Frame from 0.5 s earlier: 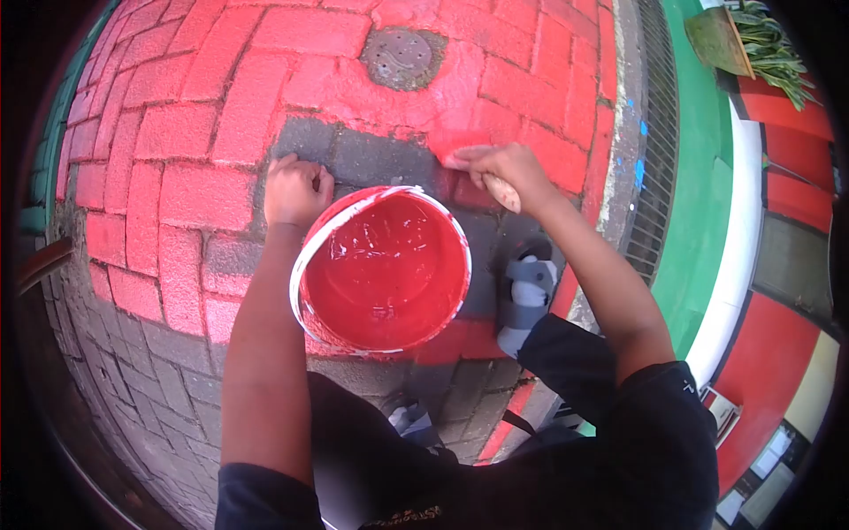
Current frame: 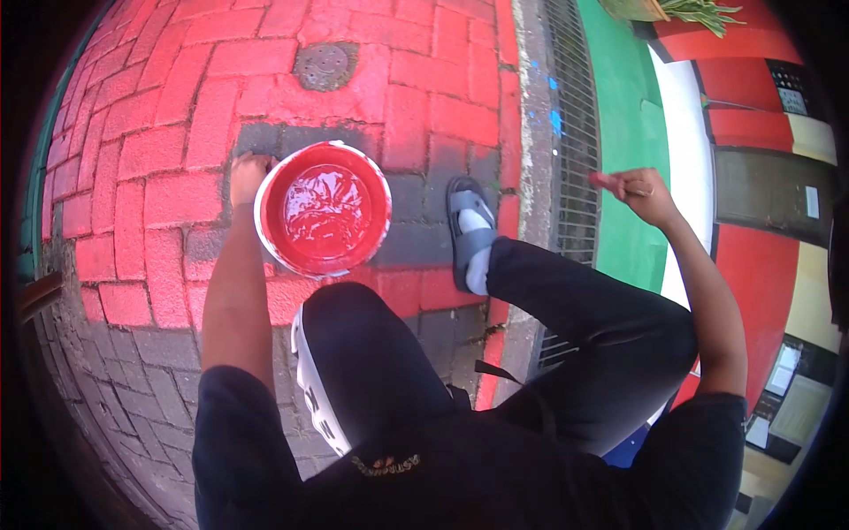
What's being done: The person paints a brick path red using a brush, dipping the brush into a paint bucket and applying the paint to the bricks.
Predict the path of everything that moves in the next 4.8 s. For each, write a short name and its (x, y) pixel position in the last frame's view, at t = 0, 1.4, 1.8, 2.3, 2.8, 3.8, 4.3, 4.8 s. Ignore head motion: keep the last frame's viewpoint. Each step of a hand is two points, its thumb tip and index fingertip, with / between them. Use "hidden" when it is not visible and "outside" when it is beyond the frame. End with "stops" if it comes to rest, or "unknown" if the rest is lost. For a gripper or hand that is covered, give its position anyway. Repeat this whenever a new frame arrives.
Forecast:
black bucket of red paint: (322, 209) (244, 357) (217, 429) (209, 423) (211, 417) (215, 406) stops
wooden-handled paintbrush: (618, 184) (540, 136) (314, 290) (200, 459) (192, 442) (234, 222) (243, 266) (203, 278)
left hand: (275, 166)/(271, 171) (170, 416)/(179, 396) (186, 459)/(189, 455) (193, 476)/(189, 462) unknown
right hand: (612, 185)/(611, 188) (527, 138)/(543, 142) (307, 297)/(311, 270) (208, 457)/(205, 456) (198, 448)/(198, 442) (229, 232)/(228, 230) (252, 262)/(251, 268) (208, 281)/(206, 286)

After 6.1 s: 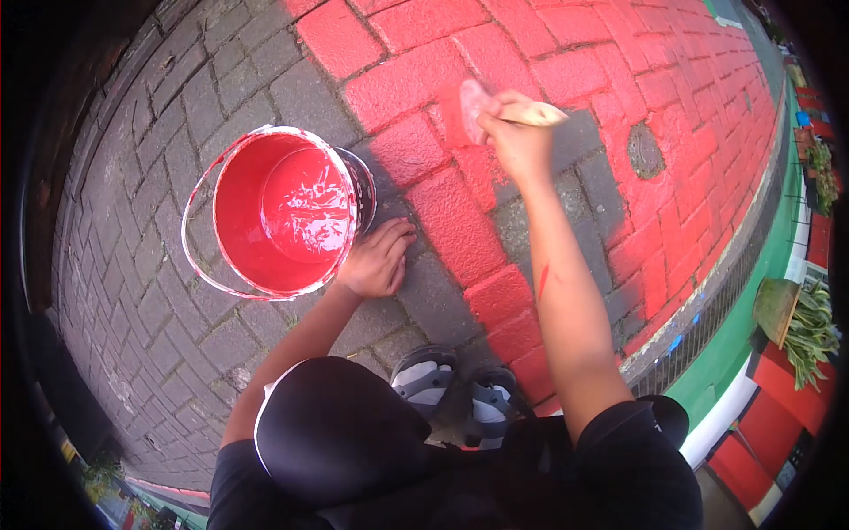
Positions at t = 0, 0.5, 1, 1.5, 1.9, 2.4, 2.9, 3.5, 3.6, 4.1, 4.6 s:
wooden-handled paintbrush: (499, 113) (511, 98) (545, 117) (548, 159) (495, 210) (548, 173) (568, 169) (553, 181) (546, 181) (493, 233) (507, 240)
right hand: (483, 114)/(490, 113) (498, 97)/(501, 100) (526, 121)/(528, 124) (540, 162)/(552, 165) (499, 217)/(491, 212) (540, 175)/(535, 174) (551, 168)/(556, 177) (541, 182)/(562, 186) (533, 182)/(550, 185) (484, 240)/(480, 239) (494, 241)/(497, 244)

